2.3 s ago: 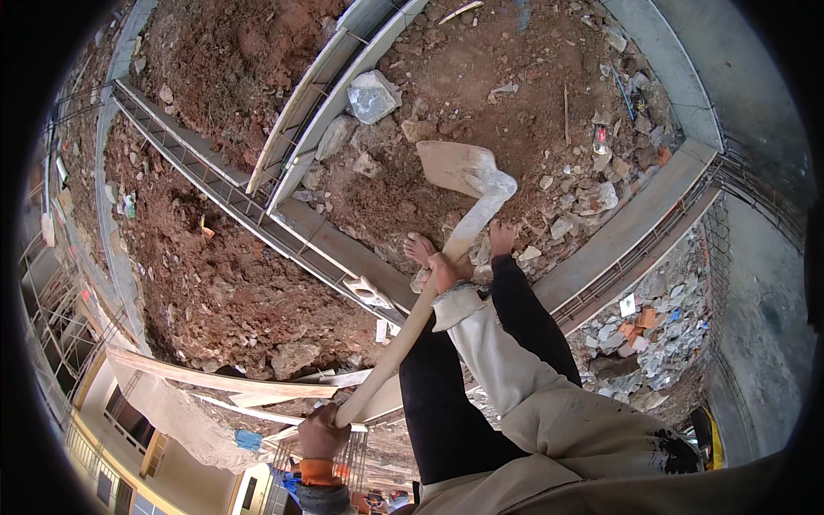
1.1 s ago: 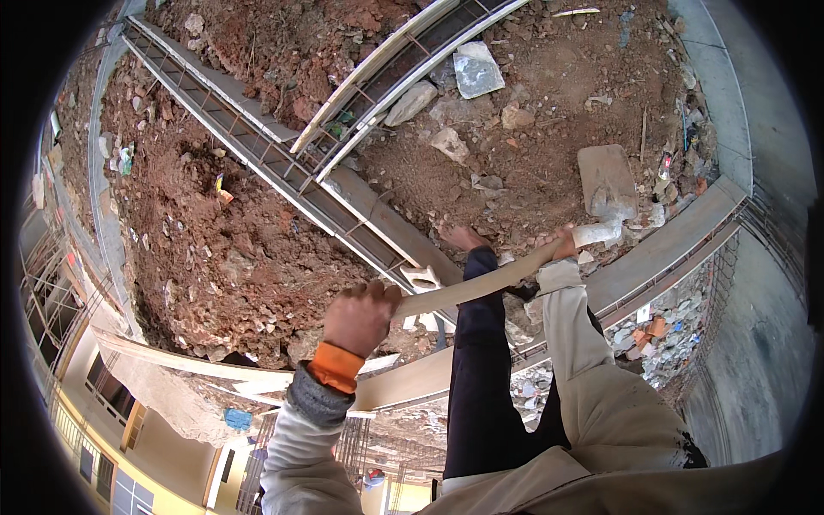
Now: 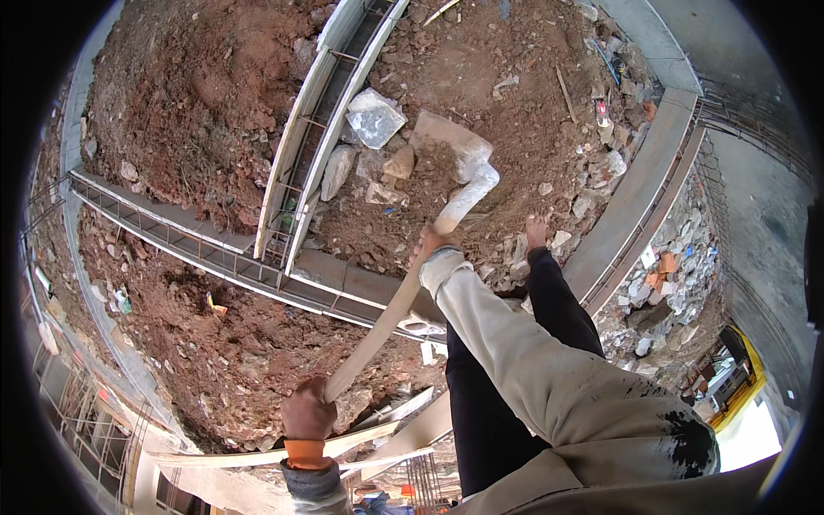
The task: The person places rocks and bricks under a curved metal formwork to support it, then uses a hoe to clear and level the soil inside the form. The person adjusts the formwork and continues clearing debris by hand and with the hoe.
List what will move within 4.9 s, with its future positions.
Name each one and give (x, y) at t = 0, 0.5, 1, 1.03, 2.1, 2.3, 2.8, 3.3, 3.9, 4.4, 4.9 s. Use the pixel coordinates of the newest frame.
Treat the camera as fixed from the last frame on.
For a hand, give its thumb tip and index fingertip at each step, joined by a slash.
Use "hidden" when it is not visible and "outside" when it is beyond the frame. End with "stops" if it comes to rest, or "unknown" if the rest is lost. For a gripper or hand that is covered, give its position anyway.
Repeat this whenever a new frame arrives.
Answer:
wooden-handled hoe: (435, 234) (475, 245) (546, 201) (566, 181) (550, 213) (563, 262) (572, 263) (540, 267) (544, 283) (484, 312) (516, 259)
left hand: (325, 395)/(323, 389) (348, 396)/(344, 394) (502, 393)/(493, 389) (518, 370)/(509, 364) (543, 383)/(543, 381) (543, 418)/(543, 418) (548, 411)/(542, 411) (519, 432)/(510, 433) (507, 448)/(494, 443) (425, 465)/(412, 457) (415, 409)/(407, 401)
right hand: (427, 227)/(429, 234) (455, 242)/(455, 251) (529, 202)/(536, 196) (550, 181)/(559, 175) (540, 221)/(549, 213) (547, 267)/(555, 256) (557, 261)/(560, 259) (524, 271)/(525, 267) (530, 285)/(531, 283) (470, 310)/(474, 312) (506, 243)/(506, 250)

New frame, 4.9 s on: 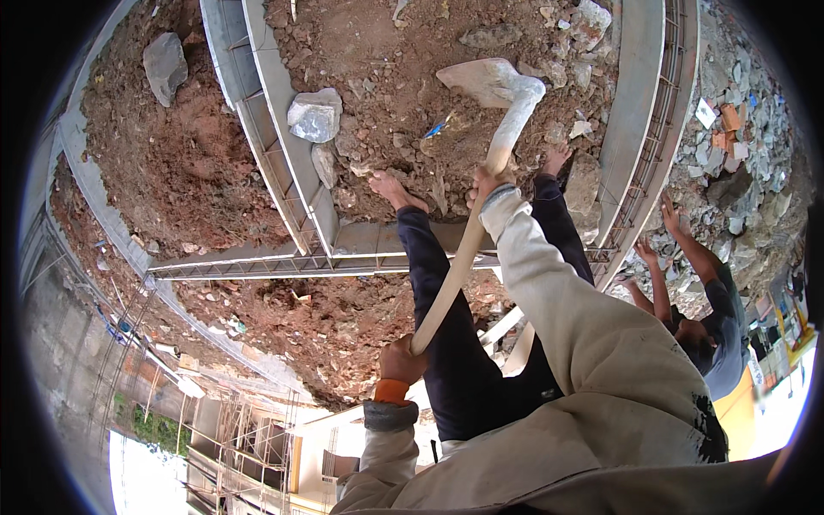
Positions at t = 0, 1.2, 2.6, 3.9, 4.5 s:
wooden-handled hoe: (489, 178) (486, 212) (553, 197) (436, 29) (400, 75)
left hand: (426, 351)/(420, 344) (405, 380)/(401, 377) (368, 304)/(356, 272) unknown
right hand: (476, 164)/(479, 171) (461, 218)/(464, 223) (589, 165)/(585, 168) (468, 1)/(477, 1) (413, 52)/(413, 51)

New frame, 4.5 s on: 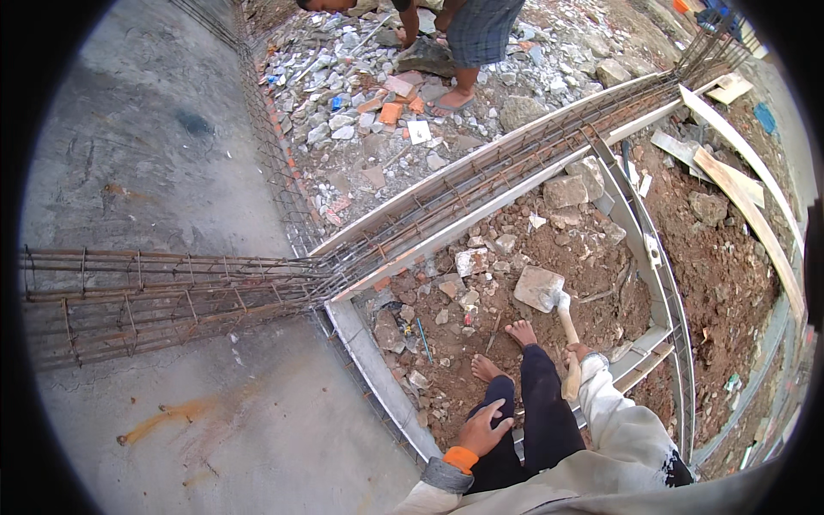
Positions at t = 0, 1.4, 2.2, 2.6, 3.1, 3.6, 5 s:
wooden-handled hoe: (569, 332) (589, 312) (589, 312) (589, 312) (589, 312) hidden hidden
left hand: (510, 420)/(500, 400) (471, 475)/(468, 479) (349, 421)/(344, 416) (324, 404)/(316, 400) (273, 372)/(262, 375) (341, 304)/(342, 304) (354, 288)/(346, 296)
right hand: (564, 343)/(564, 343) (556, 278)/(561, 256) (527, 275)/(530, 255) (460, 195)/(457, 181) (431, 216)/(428, 211) (357, 156)/(357, 149) (396, 241)/(393, 241)

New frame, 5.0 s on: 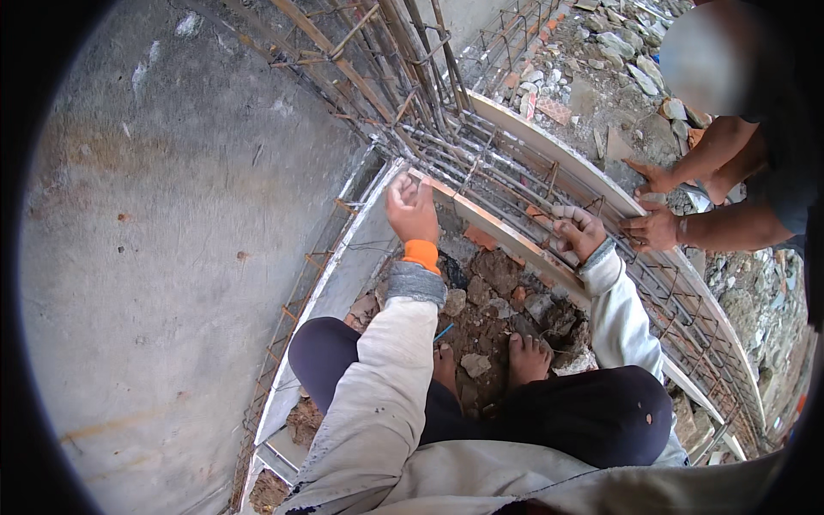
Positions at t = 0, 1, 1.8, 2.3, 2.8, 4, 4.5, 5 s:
orange brick with grey mortar: hidden hidden (715, 108) (715, 108) (680, 80) (437, 222) (438, 224) (435, 230)
left hand: (429, 182)/(406, 173) (449, 251)/(440, 246) (451, 253)/(437, 234) (443, 240)/(430, 226) (442, 239)/(430, 229) (437, 206)/(434, 234) (425, 212)/(432, 236) (425, 220)/(430, 245)
right hand: (559, 222)/(554, 214) (602, 242)/(597, 231) (629, 166)/(637, 149) (619, 112)/(643, 105) (660, 87)/(663, 101) (496, 311)/(499, 288) (480, 249)/(490, 245) (510, 296)/(519, 267)

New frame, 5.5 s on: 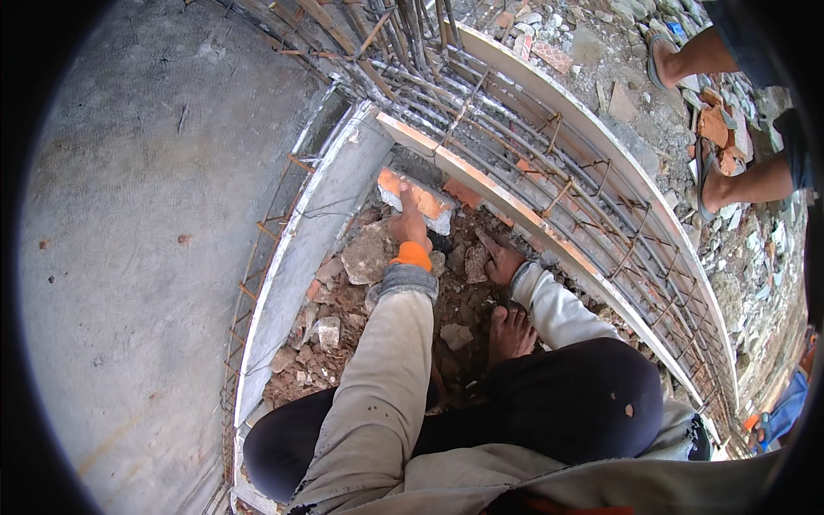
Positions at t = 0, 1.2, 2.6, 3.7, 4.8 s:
orange brick with grey mortar: (415, 200) (396, 193) (418, 181) stops
small red brick fragment: (462, 193) (454, 198) (466, 228) stops
left hand: (403, 183)/(411, 207) (395, 178)/(386, 209) (421, 169)/(409, 194) (421, 173)/(415, 188) (415, 167)/(399, 188)
right hand: (488, 263)/(480, 229) (461, 207)/(468, 217) (467, 244)/(481, 229) (508, 225)/(507, 211) (477, 272)/(488, 234)

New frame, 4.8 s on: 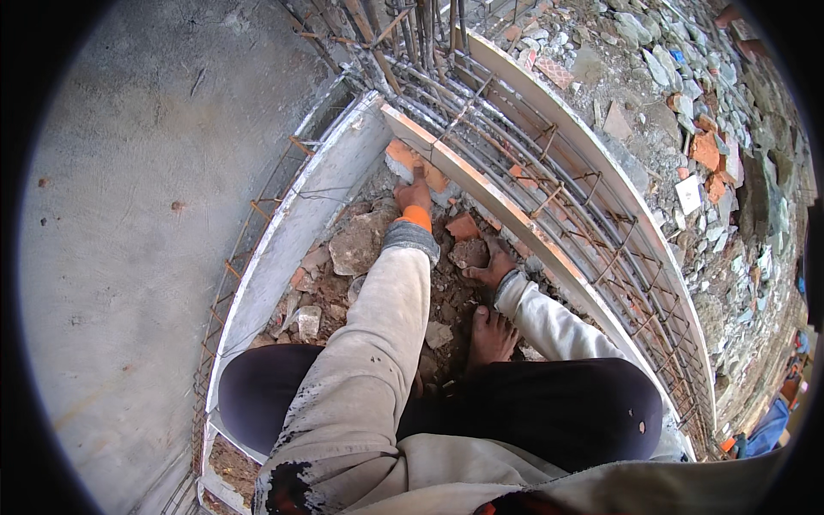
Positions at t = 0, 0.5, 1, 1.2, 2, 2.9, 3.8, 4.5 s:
small red brick fragment: (462, 228) (462, 228) (458, 230) (462, 221) (465, 212) (468, 209) (468, 218) (466, 210)
left hand: (416, 162)/(399, 183) (420, 172)/(408, 184) (438, 189)/(437, 190) (453, 214)/(448, 211) (461, 217)/(453, 212) (467, 206)/(467, 211) (466, 224)/(467, 225) (461, 210)/(459, 212)
right hand: (467, 271)/(481, 235) (490, 277)/(494, 253) (468, 238)/(483, 227) (465, 227)/(475, 217) (477, 220)/(478, 218) (479, 220)/(479, 220) (485, 221)/(467, 239) (473, 226)/(467, 229)

